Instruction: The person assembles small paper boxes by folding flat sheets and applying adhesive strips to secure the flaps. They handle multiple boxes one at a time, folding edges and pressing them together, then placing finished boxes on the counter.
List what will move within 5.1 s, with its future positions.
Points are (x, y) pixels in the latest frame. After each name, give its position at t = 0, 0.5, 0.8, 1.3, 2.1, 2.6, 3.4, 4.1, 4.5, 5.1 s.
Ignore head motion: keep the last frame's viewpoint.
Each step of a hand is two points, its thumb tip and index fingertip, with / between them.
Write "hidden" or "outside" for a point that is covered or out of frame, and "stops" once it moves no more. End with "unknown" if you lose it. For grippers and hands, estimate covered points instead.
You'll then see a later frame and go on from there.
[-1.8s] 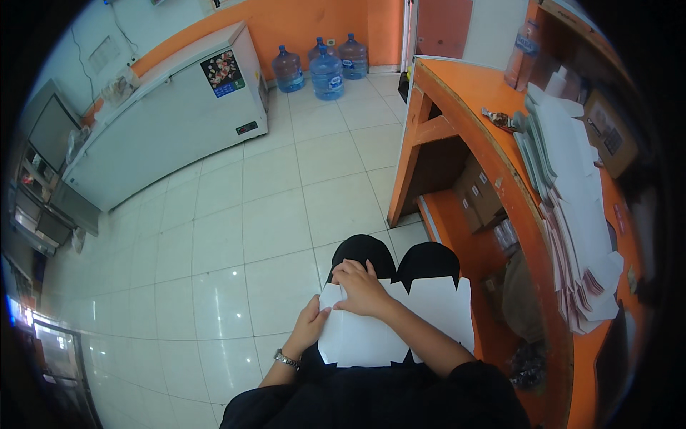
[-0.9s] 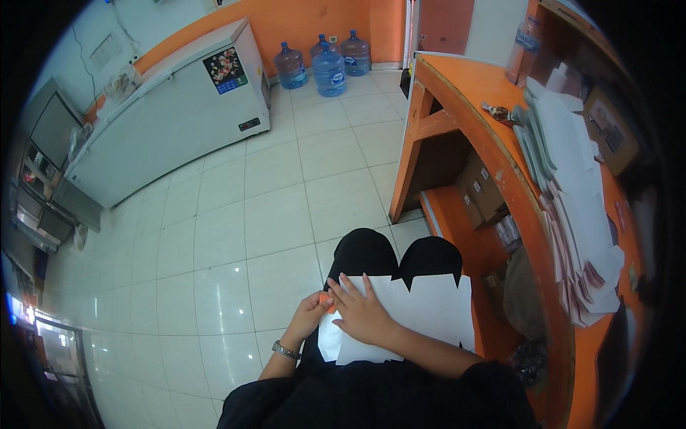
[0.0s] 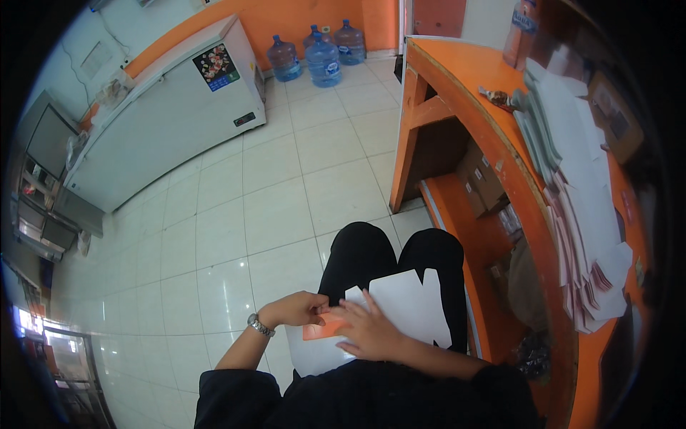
white paper box blank with orange, yellow and green print: (370, 324) (345, 332) (347, 334) (332, 334) (336, 339) (339, 342) (337, 330) (372, 289) (360, 276) (375, 233)
left hand: (323, 325)/(319, 317) (318, 309)/(321, 307) (334, 314)/(331, 311) (321, 302)/(323, 300) (349, 314)/(356, 312) (353, 322)/(342, 319) (342, 298)/(343, 293) (342, 224)/(348, 222) (325, 216)/(330, 214) (308, 241)/(309, 223)
right hand: (344, 334)/(338, 321) (348, 307)/(336, 302) (362, 323)/(351, 314) (373, 296)/(371, 289) (397, 304)/(396, 275) (386, 318)/(384, 300) (387, 308)/(388, 277) (385, 200)/(383, 195) (368, 188)/(365, 184) (397, 171)/(398, 139)

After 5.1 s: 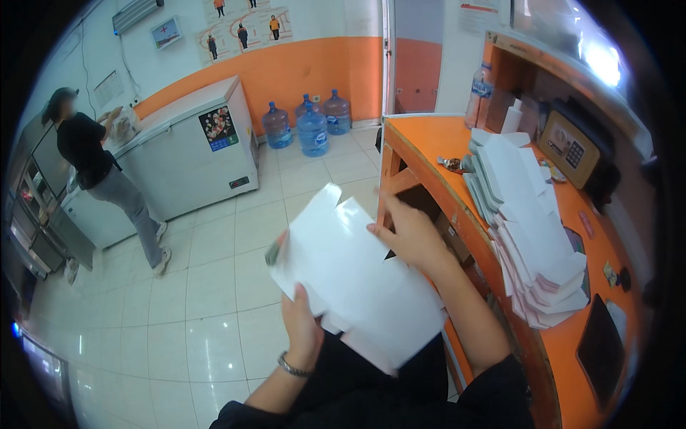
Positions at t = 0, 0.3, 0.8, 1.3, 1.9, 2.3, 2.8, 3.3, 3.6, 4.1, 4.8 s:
white paper box blank with orange, yellow and green print: (357, 279) (377, 351) (375, 361) (378, 362) (379, 363) (372, 366) (372, 369) (333, 362) (329, 375) (334, 375) (305, 376)
left hand: (304, 285)/(303, 273) (292, 338)/(307, 329) (318, 353)/(320, 347) (321, 348)/(322, 349) (326, 348)/(323, 348) (312, 341)/(321, 351) (316, 361)/(323, 354) (273, 350)/(279, 344) (300, 345)/(304, 347) (319, 367)/(317, 364) (328, 367)/(325, 362)
right hand: (372, 230)/(374, 205) (357, 320)/(351, 310) (327, 333)/(317, 320) (344, 354)/(336, 342) (351, 339)/(349, 330) (338, 364)/(339, 362) (347, 360)/(347, 356) (336, 344)/(332, 329) (328, 368)/(323, 366) (358, 338)/(351, 326) (347, 371)/(343, 369)

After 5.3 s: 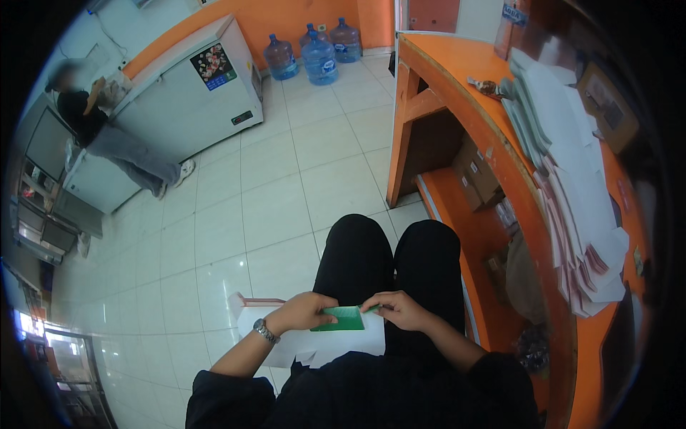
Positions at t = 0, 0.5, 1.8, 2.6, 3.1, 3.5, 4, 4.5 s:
white paper box blank with orange, yellow and green print: (311, 334) (311, 329) (351, 252) (351, 249) (353, 245) (346, 260) (349, 284) (349, 262)
left hand: (336, 321)/(333, 317) (335, 316)/(333, 309) (338, 317)/(347, 298) (345, 280)/(346, 264) (346, 281)/(346, 257) (344, 309)/(337, 291) (328, 315)/(333, 312) (330, 289)/(316, 277)
right hand: (374, 312)/(360, 307) (372, 311)/(364, 307) (375, 315)/(367, 295) (363, 289)/(361, 278) (344, 263)/(341, 252) (372, 294)/(352, 282) (380, 314)/(368, 304) (371, 274)/(388, 249)

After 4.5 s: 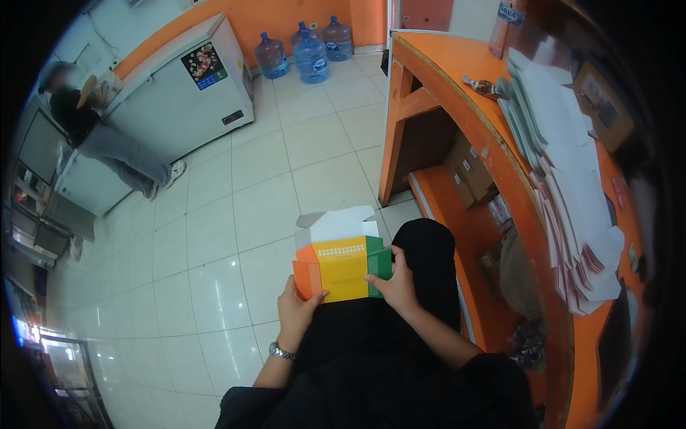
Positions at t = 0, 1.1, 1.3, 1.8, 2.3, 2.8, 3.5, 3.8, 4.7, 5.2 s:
white paper box blank with orange, yellow and green print: (343, 263) (337, 279) (340, 284) (347, 296) (328, 246) (330, 246) (323, 269) (345, 291) (441, 179) (570, 169)
left hand: (325, 290)/(310, 278) (308, 328)/(301, 333) (314, 341)/(306, 342) (312, 313)/(332, 306) (314, 291)/(303, 263) (346, 259)/(341, 234) (269, 272)/(269, 251) (302, 289)/(295, 258) (351, 154)/(376, 148) (509, 147)/(491, 113)
right hand: (366, 274)/(382, 249) (400, 283)/(388, 268) (382, 294)/(360, 292) (385, 299)/(363, 301) (361, 270)/(363, 252) (362, 260)/(374, 236) (385, 266)/(375, 261) (376, 265)/(372, 245) (427, 249)/(423, 236) (421, 253)/(415, 242)

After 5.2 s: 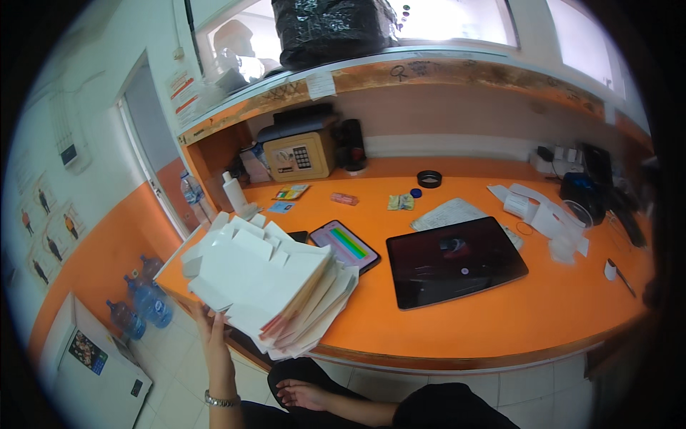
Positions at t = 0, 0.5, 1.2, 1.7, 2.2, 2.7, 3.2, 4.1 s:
black smartphone with olive green case: (298, 237) (298, 237) (298, 237) (298, 237) (303, 236) (295, 222) (309, 214) (350, 360)
left hand: (215, 314)/(204, 300) outside outside outside outside outside outside (288, 424)/(288, 409)
right hand: (285, 389)/(277, 387) (403, 419)/(387, 418) (338, 248)/(340, 206) (336, 233)/(322, 218) (327, 238)/(305, 233) (347, 232)/(312, 223) (318, 228)/(323, 196) (434, 379)/(371, 330)

